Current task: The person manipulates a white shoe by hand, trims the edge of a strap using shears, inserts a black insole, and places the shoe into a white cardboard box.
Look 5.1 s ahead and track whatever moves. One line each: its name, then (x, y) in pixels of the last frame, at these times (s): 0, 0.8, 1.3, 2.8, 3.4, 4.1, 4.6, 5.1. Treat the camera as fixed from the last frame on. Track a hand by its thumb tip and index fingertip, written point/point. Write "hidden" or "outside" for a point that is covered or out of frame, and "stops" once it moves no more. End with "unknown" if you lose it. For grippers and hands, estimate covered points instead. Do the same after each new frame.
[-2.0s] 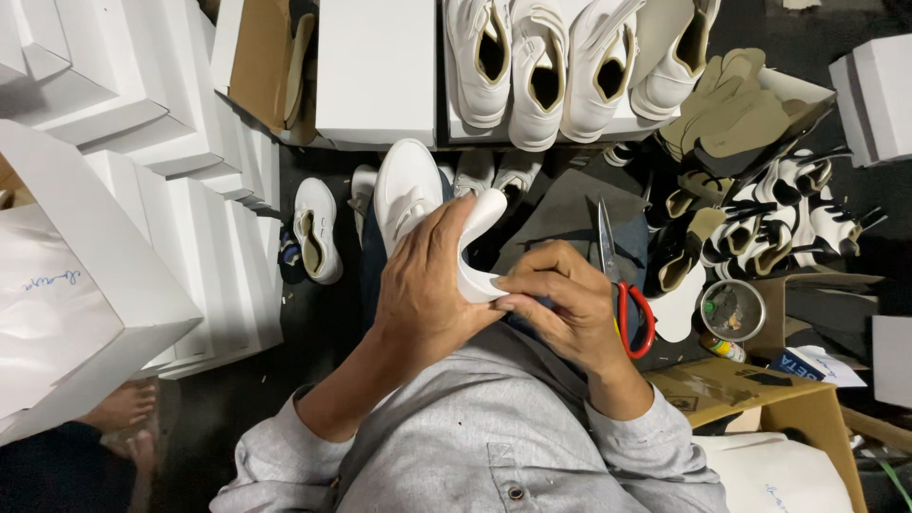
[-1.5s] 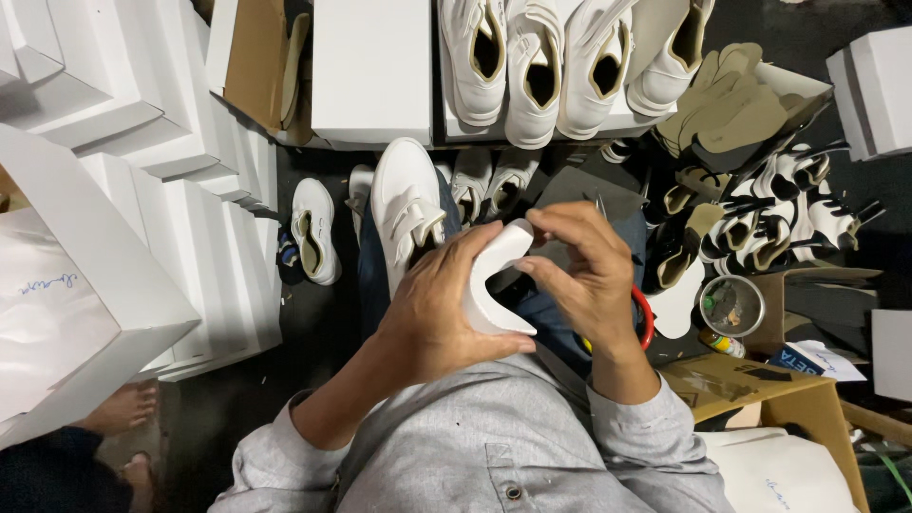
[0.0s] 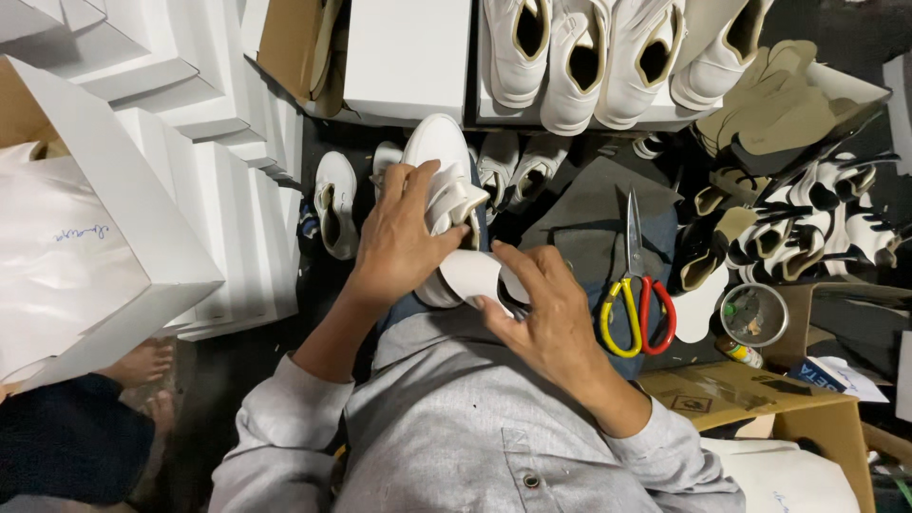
white strap shoe: (445, 207) (430, 206) (432, 210) (430, 205) (435, 205) (426, 201) stops
left hand: (462, 242)/(439, 173) (451, 260)/(419, 224) (440, 270)/(448, 249) (439, 238)/(431, 243) (444, 243)/(434, 242) (436, 244)/(426, 234) (441, 230)/(433, 226) (428, 233)/(421, 236)
right hand: (482, 302)/(496, 253) (459, 285)/(464, 269) (484, 282)/(493, 291) (450, 261)/(470, 266) (453, 259)/(480, 247) (454, 258)/(470, 249) (452, 236)/(479, 242) (454, 246)/(471, 244)

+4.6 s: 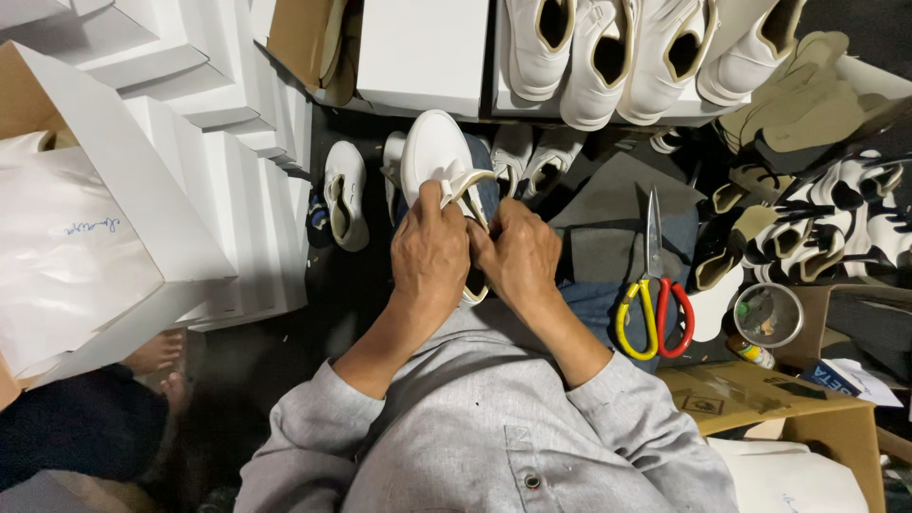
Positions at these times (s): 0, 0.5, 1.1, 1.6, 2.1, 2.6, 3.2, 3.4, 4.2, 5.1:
white strap shoe: (449, 200) (448, 199) (446, 195) (447, 196) (446, 202) (445, 203) (445, 201) (447, 197) (449, 247) (448, 248)
left hand: (458, 227)/(450, 222) (445, 230)/(438, 233) (443, 233)/(439, 231) (456, 223)/(449, 229) (449, 234)/(411, 168) (429, 229)/(422, 198) (436, 226)/(438, 199) (454, 245)/(430, 188) (432, 270)/(414, 257) (429, 271)/(408, 277)
right hand: (469, 233)/(497, 240) (471, 244)/(489, 242) (471, 236)/(490, 238) (476, 236)/(489, 230) (473, 220)/(495, 222) (470, 219)/(471, 222) (465, 216)/(459, 223) (460, 210)/(466, 213) (506, 230)/(500, 224) (496, 233)/(502, 226)

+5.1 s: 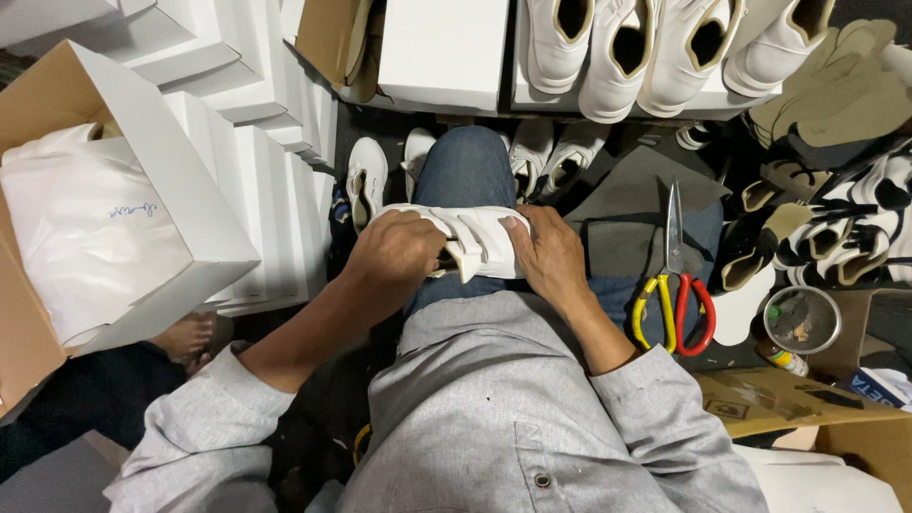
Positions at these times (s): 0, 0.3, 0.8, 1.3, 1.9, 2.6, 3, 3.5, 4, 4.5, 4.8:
left hand: (444, 261)/(423, 267) (433, 259)/(419, 275) (420, 269)/(420, 284) (444, 263)/(421, 280) (440, 248)/(441, 264) (437, 240)/(436, 249) (437, 248)/(437, 260) (448, 251)/(442, 271) (459, 272)/(453, 273) (448, 252)/(454, 254) (466, 271)/(446, 265)
right hand: (511, 225)/(518, 219) (508, 224)/(517, 217) (507, 225)/(517, 216) (507, 224)/(518, 216) (525, 229)/(523, 226) (523, 230)/(522, 227) (515, 231)/(519, 226) (515, 235)/(517, 230) (521, 230)/(519, 225) (511, 274)/(517, 258) (475, 289)/(479, 232)

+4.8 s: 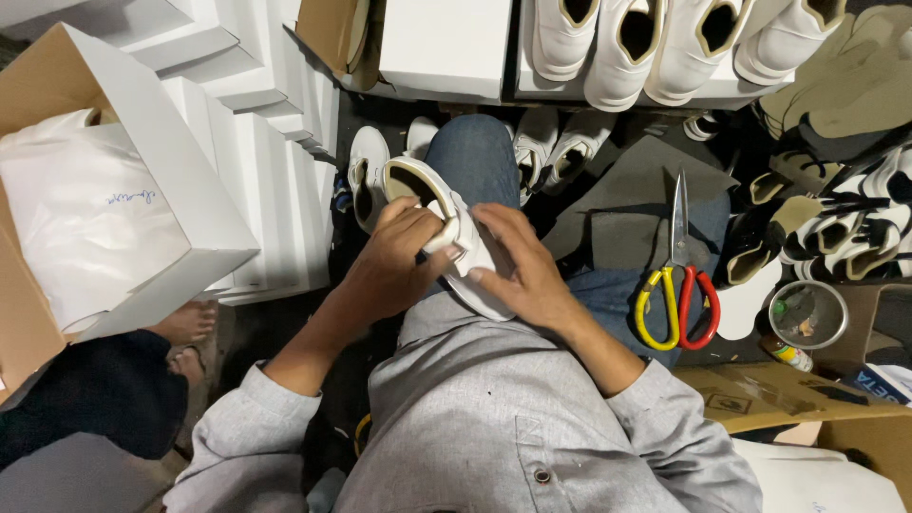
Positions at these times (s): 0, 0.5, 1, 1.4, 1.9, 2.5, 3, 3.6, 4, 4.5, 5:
white strap shoe: (456, 237) (452, 240) (446, 238) (448, 237) (444, 237) (453, 237) (466, 237) (476, 237) stops
left hand: (464, 259)/(444, 253) (445, 256)/(449, 239) (420, 233)/(407, 240) (444, 231)/(440, 228) (420, 235)/(424, 212) (450, 245)/(436, 224) (483, 240)/(473, 225) (487, 239)/(496, 227) (477, 231)/(459, 222) (466, 277)/(456, 261) (458, 280)/(458, 266)
right hand: (474, 277)/(478, 219) (484, 274)/(444, 188) (472, 262)/(467, 225) (441, 252)/(445, 192) (449, 248)/(456, 206) (476, 249)/(478, 222) (492, 251)/(503, 235) (516, 344)/(513, 342) (503, 330)/(493, 314) (493, 282)/(489, 280) (482, 276)/(475, 272)

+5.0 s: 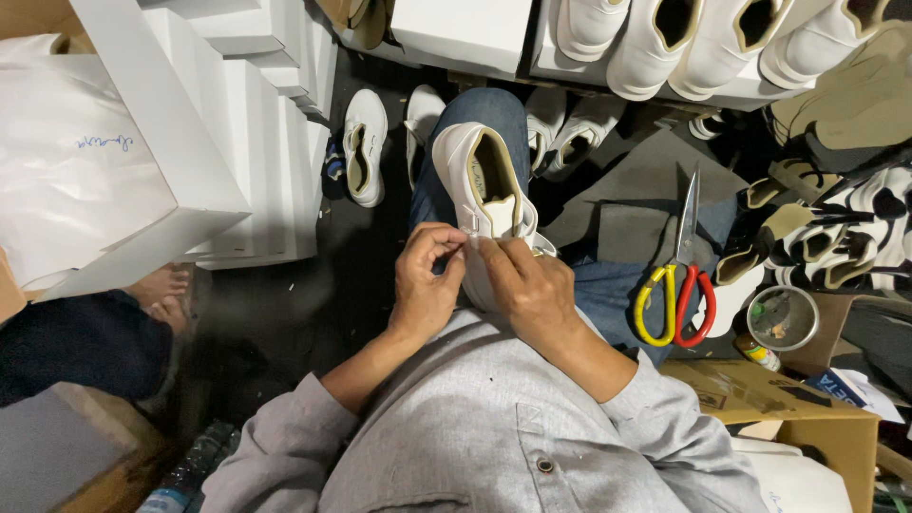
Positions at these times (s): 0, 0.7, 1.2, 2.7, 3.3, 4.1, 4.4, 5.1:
left hand: (463, 260)/(466, 246) (464, 251)/(467, 238) (456, 252)/(459, 245) (459, 328)/(461, 323) (487, 227)/(489, 210) (471, 224)/(473, 221) (487, 218)/(479, 218) (447, 216)/(455, 199)
right hand: (494, 258)/(487, 254) (483, 255)/(471, 243) (487, 257)/(478, 240) (465, 301)/(474, 278) (485, 300)/(475, 295) (507, 221)/(508, 216) (507, 209)/(515, 201) (571, 308)/(555, 293)

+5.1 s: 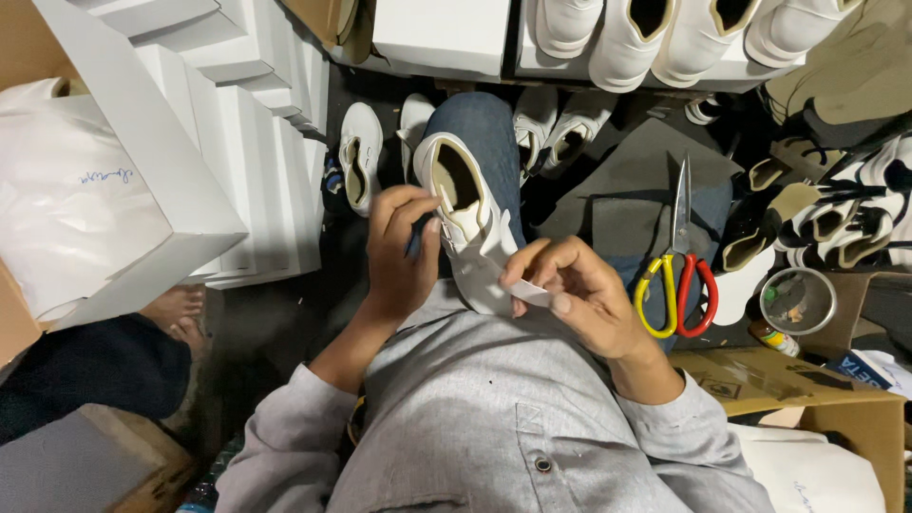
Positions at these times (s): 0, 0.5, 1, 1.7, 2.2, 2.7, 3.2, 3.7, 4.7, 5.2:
white strap shoe: (469, 221) (460, 217) (463, 216) (461, 217) (463, 216) (452, 216) (467, 220) (470, 228) (491, 218) (497, 189)
left hand: (433, 225)/(440, 208) (457, 246)/(444, 231) (446, 245)/(444, 235) (448, 247)/(447, 234) (407, 227)/(407, 214) (451, 306)/(446, 289) (464, 219)/(472, 204) (466, 228)/(458, 231) (462, 219)/(469, 227) (480, 188)/(471, 192)
right hand: (555, 308)/(541, 294) (471, 295)/(459, 292) (466, 249)/(468, 249) (454, 237)/(451, 245) (462, 257)/(453, 222) (443, 306)/(448, 257) (469, 313)/(450, 307) (494, 228)/(506, 210) (529, 207)/(490, 209) (554, 202)/(538, 169)

